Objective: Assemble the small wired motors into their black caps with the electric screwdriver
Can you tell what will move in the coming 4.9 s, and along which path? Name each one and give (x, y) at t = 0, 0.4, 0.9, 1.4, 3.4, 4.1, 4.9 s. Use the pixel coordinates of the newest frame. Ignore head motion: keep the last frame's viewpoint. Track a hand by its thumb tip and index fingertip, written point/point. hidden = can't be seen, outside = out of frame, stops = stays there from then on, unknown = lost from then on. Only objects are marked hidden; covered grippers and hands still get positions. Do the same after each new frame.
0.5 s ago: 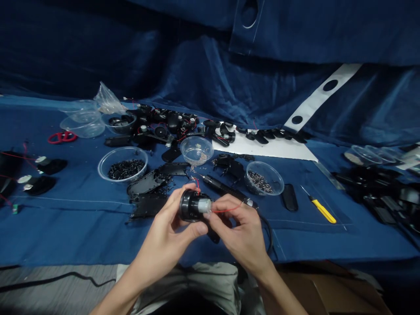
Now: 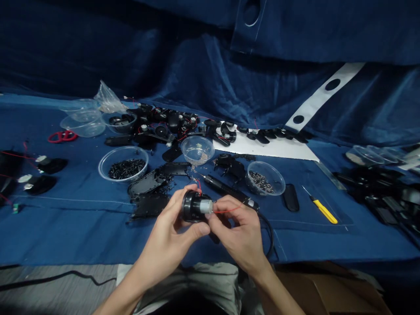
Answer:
wired motor in black cap with oblong black plate: (198, 208) (197, 208) (197, 209) (189, 226) (197, 223) (196, 221) (196, 216)
black electric screwdriver: (230, 192) (230, 192) (230, 192) (229, 190) (336, 219) (321, 201) (314, 193)
left hand: (210, 224)/(204, 193) (207, 223)/(205, 195) (204, 220)/(200, 192) (167, 210)/(187, 197) (175, 211)/(187, 190) (177, 215)/(186, 189) (181, 211)/(189, 186)
right hand: (210, 212)/(208, 217) (208, 212)/(207, 217) (207, 213)/(206, 215) (231, 198)/(235, 188) unknown

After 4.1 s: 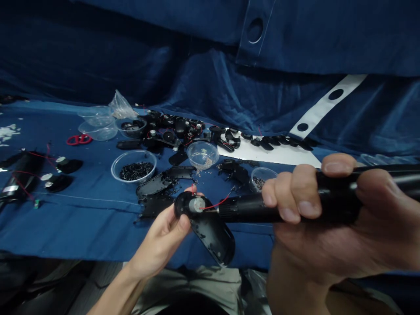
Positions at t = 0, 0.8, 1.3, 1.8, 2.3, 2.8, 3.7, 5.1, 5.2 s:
wired motor in black cap with oblong black plate: (202, 221) (202, 217) (206, 223) (199, 217) (188, 212) (200, 216) (211, 219) (263, 148) (263, 144)
black electric screwdriver: (315, 199) (308, 193) (317, 198) (321, 210) (238, 197) (229, 190) stops
left hand: (184, 214)/(193, 191) (188, 211)/(195, 188) (191, 208)/(201, 192) (181, 207)/(193, 191) (193, 242)/(176, 200) (205, 243)/(194, 205) (197, 231)/(202, 197) (245, 164)/(245, 119) (246, 150)/(245, 117)
right hand: (375, 164)/(339, 175) (326, 168)/(313, 188) (348, 194)/(335, 194) outside/(375, 184) (251, 189)/(240, 193) (217, 225)/(232, 183) (217, 232)/(224, 200) (267, 180)/(274, 145) (275, 178)/(275, 145)

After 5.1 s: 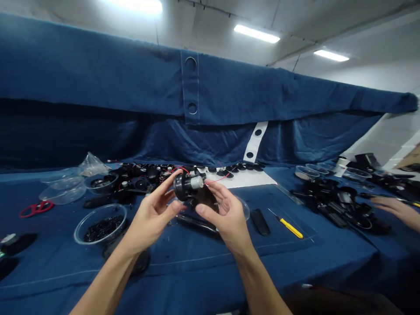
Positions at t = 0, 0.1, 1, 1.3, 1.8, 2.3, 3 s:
wired motor in black cap with oblong black plate: (193, 187) (191, 185) (188, 176) (188, 177) (181, 175) (182, 177) (182, 199)
left hand: (181, 201)/(180, 172) (179, 192)/(180, 171) (187, 186)/(180, 160) (184, 183)/(172, 161) (181, 186)/(168, 163) (181, 187)/(169, 164) (177, 202)/(163, 165)
right hand: (196, 208)/(203, 183) (198, 206)/(203, 183) (196, 187)/(194, 183) (187, 198)/(208, 165) (198, 194)/(211, 167) (190, 194)/(203, 171) (190, 219)/(188, 186)

